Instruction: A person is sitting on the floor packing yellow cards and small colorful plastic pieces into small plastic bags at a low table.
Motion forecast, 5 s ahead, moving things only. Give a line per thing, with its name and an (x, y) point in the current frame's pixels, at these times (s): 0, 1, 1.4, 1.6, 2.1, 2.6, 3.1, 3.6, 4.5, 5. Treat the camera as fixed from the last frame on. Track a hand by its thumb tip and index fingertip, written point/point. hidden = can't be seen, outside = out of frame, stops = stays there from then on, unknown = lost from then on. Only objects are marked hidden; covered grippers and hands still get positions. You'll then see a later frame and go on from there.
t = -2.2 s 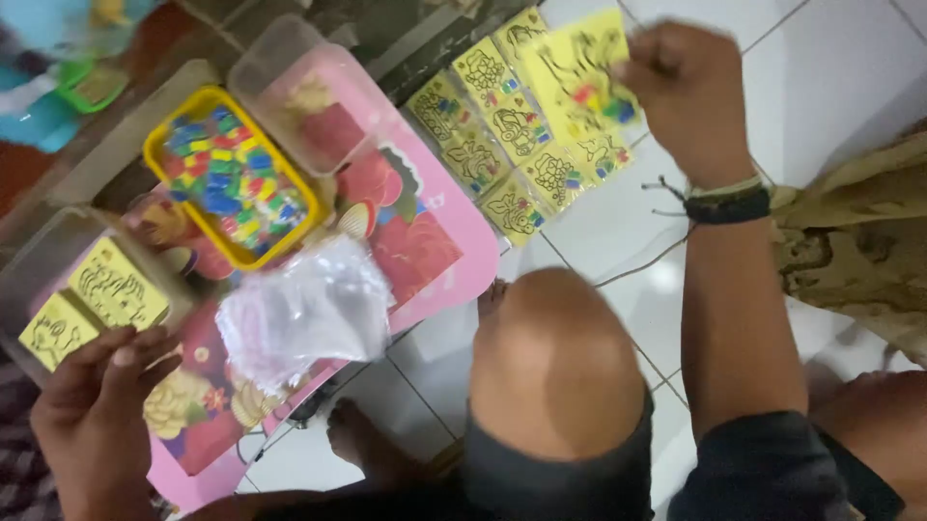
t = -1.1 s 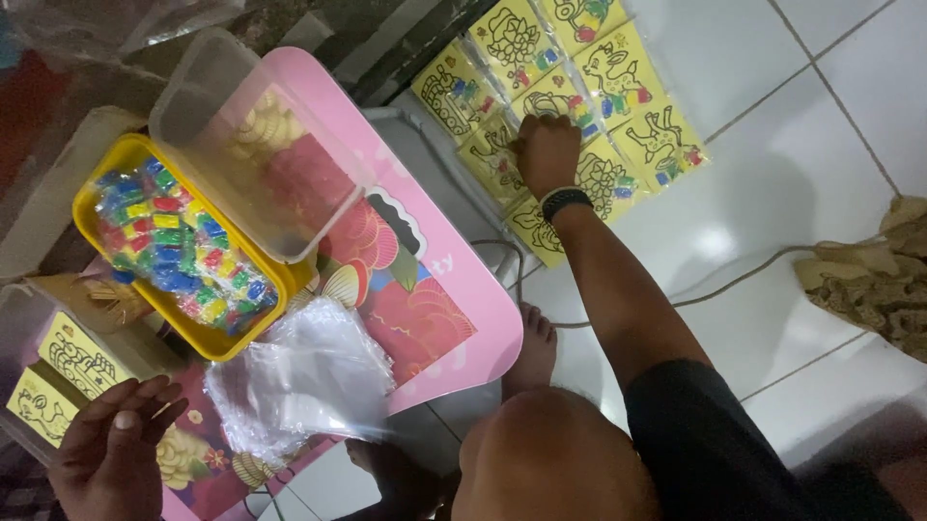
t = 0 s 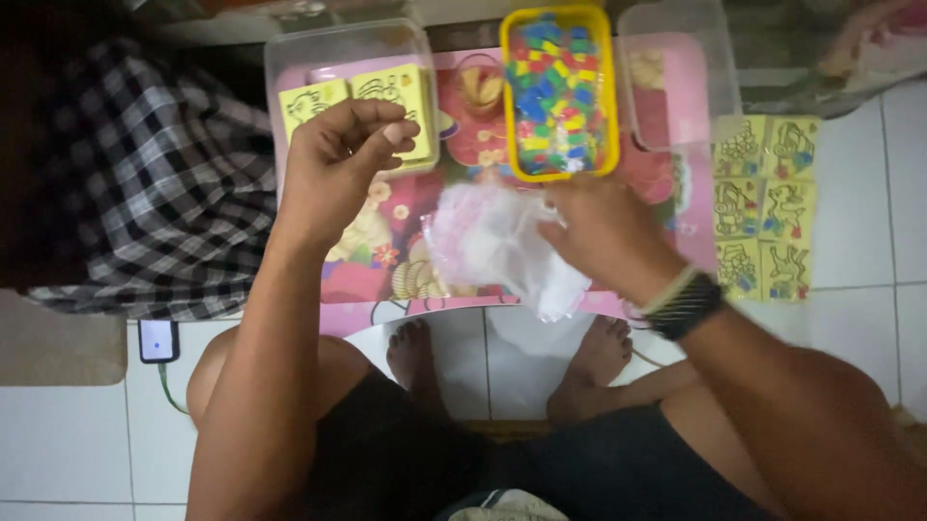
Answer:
clear plastic bag: (543, 253) (550, 236) (486, 162) (479, 169) (514, 222) (509, 225) (512, 224) (491, 256) (525, 231) (507, 220)
left hand: (397, 135)/(400, 117) (351, 139)/(359, 138) (494, 210)/(489, 161) (490, 200)/(500, 193) (496, 236)/(500, 221) (495, 245)/(497, 228) (479, 207)/(498, 210) (510, 253)/(521, 260) (474, 223)/(480, 220) (495, 223)/(502, 208)
right hand: (549, 226)/(556, 207) (593, 199)/(584, 187) (544, 183)/(540, 187) (531, 200)/(547, 132) (524, 235)/(517, 200) (519, 232)/(513, 157) (549, 232)/(517, 208) (512, 228)/(517, 204) (540, 227)/(533, 190) (519, 224)/(521, 145)

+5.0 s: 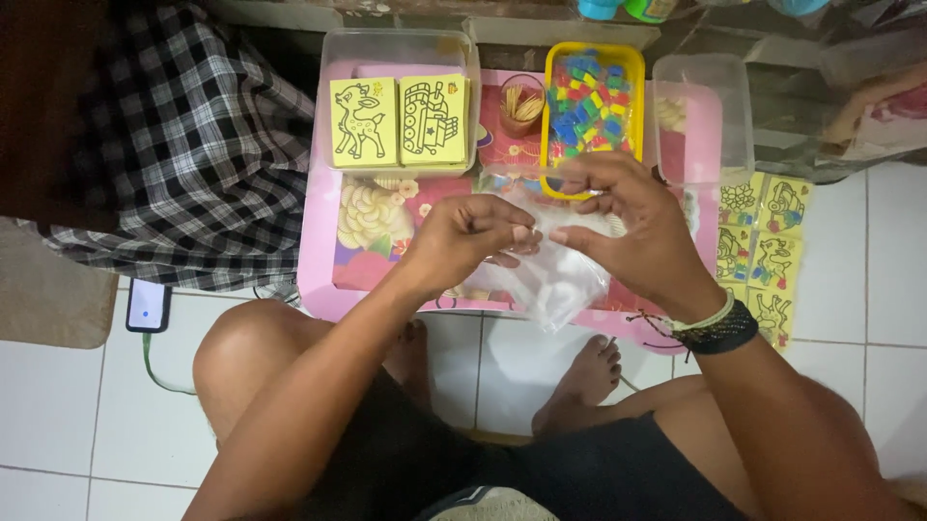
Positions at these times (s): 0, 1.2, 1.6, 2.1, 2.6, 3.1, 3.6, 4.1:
clear plastic bag: (536, 232) (293, 86) (243, 67) (317, 115) (497, 235) (502, 259) (502, 260) (502, 233)
yellow deer card: (364, 122) (364, 122) (343, 129) (472, 122) (581, 126) (557, 189) (536, 200) (506, 237)
left hand: (522, 234)/(528, 221) (272, 104)/(268, 93) (259, 92)/(254, 81) (321, 127)/(320, 114) (481, 225)/(489, 217) (491, 240)/(496, 221) (491, 244)/(495, 236) (497, 243)/(496, 243)
right hand: (549, 236)/(563, 164) (392, 146)/(400, 69) (386, 138)/(386, 84) (556, 110)/(553, 100) (616, 145)/(630, 152) (590, 199)/(592, 189) (574, 205)/(565, 150) (541, 213)/(539, 203)

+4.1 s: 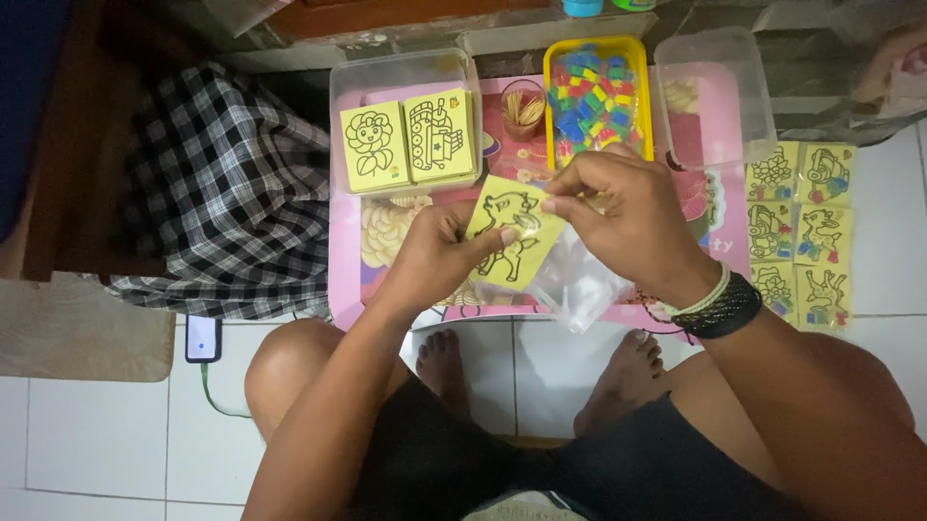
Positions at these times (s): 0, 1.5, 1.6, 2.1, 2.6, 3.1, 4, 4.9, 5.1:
clear plastic bag: (514, 229) (453, 200) (454, 199) (439, 188) (478, 200) (495, 211) (418, 160) (378, 147) (382, 149)
yellow deer card: (513, 232) (452, 213) (453, 212) (438, 198) (477, 208) (492, 221) (416, 166) (374, 156) (379, 158)
small packet of colorful pieces: hidden hidden hidden (602, 92) (551, 207) (556, 160) (437, 182) (394, 174) (395, 178)
left hand: (511, 239)/(510, 239) (446, 213)/(441, 202) (447, 211)/(443, 200) (432, 200)/(433, 189) (465, 213)/(449, 209) (483, 232)/(476, 219) (421, 175)/(410, 157) (373, 174)/(364, 154) (377, 173)/(369, 157)
right hand: (550, 205)/(546, 196) (598, 119)/(598, 87) (586, 127)/(594, 74) (622, 90)/(608, 82) (558, 212)/(552, 211) (565, 149)/(555, 146) (592, 106)/(585, 93) (533, 89)/(536, 84) (530, 97)/(530, 94)

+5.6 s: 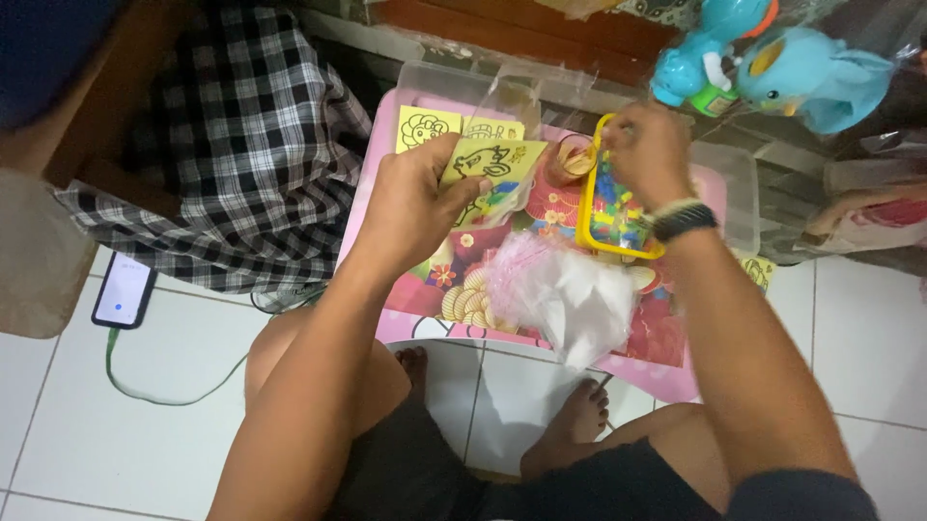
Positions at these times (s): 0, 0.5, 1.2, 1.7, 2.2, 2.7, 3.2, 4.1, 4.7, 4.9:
clear plastic bag: (492, 171) (548, 222) (586, 252) (571, 267) (584, 252) (593, 249) (587, 275) (583, 249) (574, 257) (569, 259)
yellow deer card: (491, 179) (544, 228) (555, 256) (568, 271) (579, 263) (582, 272) (586, 282) (581, 256) (574, 257) (569, 259)
small packet of colorful pieces: (495, 200) (553, 249) (577, 273) (577, 291) (614, 289) (619, 295) (623, 301) (616, 280) (605, 274) (600, 273)
thin wooden stick: (603, 142) (628, 259) (668, 231) hidden hidden hidden hidden hidden hidden hidden
left hand: (479, 192)/(479, 171) (525, 237)/(522, 223) (548, 268)/(550, 242) (559, 282)/(550, 269) (566, 265)/(565, 256) (581, 262)/(588, 239) (579, 229)/(595, 237) (565, 226)/(586, 202) (555, 244)/(569, 224) (550, 243)/(557, 231)
right hand: (611, 131)/(610, 135) (626, 260)/(636, 260) (715, 221)/(697, 235) (611, 252)/(607, 256) (654, 256)/(683, 193) (630, 252)/(624, 247) (628, 243)/(615, 245) (626, 244)/(642, 204) (621, 244)/(622, 227) (614, 245)/(619, 236)

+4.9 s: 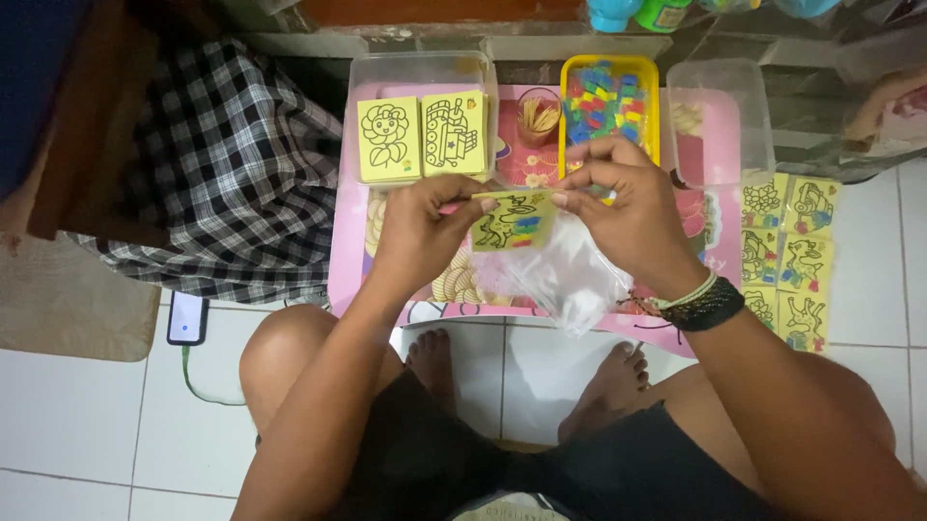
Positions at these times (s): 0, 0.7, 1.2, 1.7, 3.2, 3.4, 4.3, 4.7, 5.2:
clear plastic bag: (511, 220) (517, 204) (892, 158) (839, 232) (799, 214) stops
yellow deer card: (511, 220) (517, 204) (892, 158) (839, 232) (799, 214) stops
small packet of colorful pieces: (524, 229) (540, 226) outside (849, 246) hidden (804, 227) stops
clear plastic bag: hidden hidden hidden hidden hidden hidden (550, 273) (545, 243) (554, 273)
left hand: (487, 207)/(491, 194) (480, 183)/(478, 173) (448, 165)/(451, 151) (391, 176)/(391, 169) (434, 218)/(437, 202) (406, 225)/(409, 210) (473, 203)/(473, 189) (523, 260)/(504, 234) (522, 256)/(521, 263)
right hand: (552, 195)/(556, 185) (555, 187)/(563, 175) outside (879, 239)/(889, 237) (568, 278)/(591, 254) (562, 287)/(591, 240) (581, 246)/(581, 258) (591, 244)/(583, 249) (584, 247)/(580, 250)

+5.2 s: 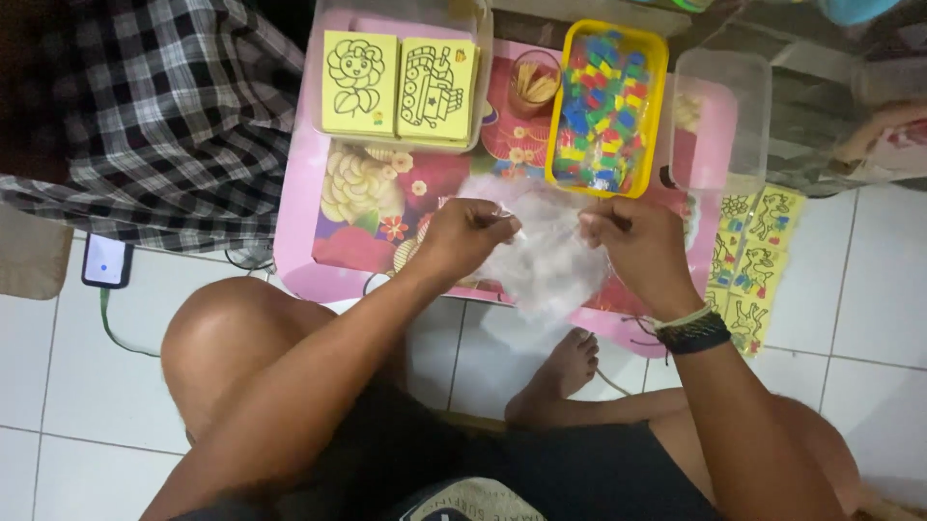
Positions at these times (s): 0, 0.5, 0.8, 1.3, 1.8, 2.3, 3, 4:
clear plastic bag: (550, 246) (602, 193) (534, 196) (491, 202) (466, 221) (471, 259) (475, 227) (214, 0)
yellow flower card: (358, 82) (358, 82) (358, 82) (358, 82) (358, 82) (358, 82) (358, 82) (361, 62)
left hand: (518, 224)/(515, 231) (486, 211)/(461, 166) (546, 190)/(550, 170) (480, 207)/(482, 184) (468, 232)/(467, 169) (479, 233)/(485, 202) (474, 228)/(487, 228) (228, 35)/(221, 31)
right hand: (588, 222)/(583, 224) (635, 198)/(629, 200) (564, 212)/(556, 218) (490, 205)/(525, 122) (476, 209)/(472, 206) (552, 270)/(519, 217) (504, 215)/(498, 204) (406, 54)/(414, 41)

